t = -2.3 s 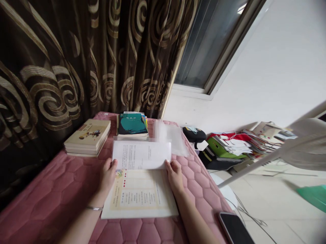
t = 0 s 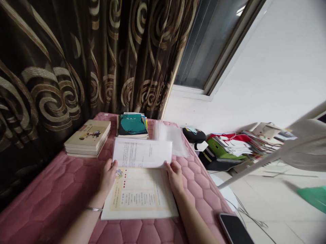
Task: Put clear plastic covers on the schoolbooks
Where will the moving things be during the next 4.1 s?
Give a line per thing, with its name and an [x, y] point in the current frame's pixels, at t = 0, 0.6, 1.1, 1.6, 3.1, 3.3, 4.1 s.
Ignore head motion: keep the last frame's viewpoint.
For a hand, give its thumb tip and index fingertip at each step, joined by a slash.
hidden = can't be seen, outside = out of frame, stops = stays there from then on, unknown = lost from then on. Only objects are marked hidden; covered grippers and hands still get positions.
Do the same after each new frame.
open schoolbook with white and cream pages: [141, 177] [141, 177] [140, 177] [139, 178] [140, 203] [140, 202] [140, 201]
clear plastic book cover: [143, 148] [143, 148] [142, 149] [142, 151] [142, 167] [141, 167] [139, 169]
left hand: [119, 161]/[117, 166] [119, 161]/[117, 165] [118, 160]/[117, 163] [117, 159]/[113, 156] [115, 169]/[109, 166] [116, 171]/[112, 165] [142, 181]/[146, 169]
right hand: [166, 161]/[168, 168] [166, 161]/[166, 166] [166, 161]/[167, 166] [166, 159]/[165, 164] [167, 172]/[167, 176] [166, 170]/[166, 174] [164, 172]/[160, 170]

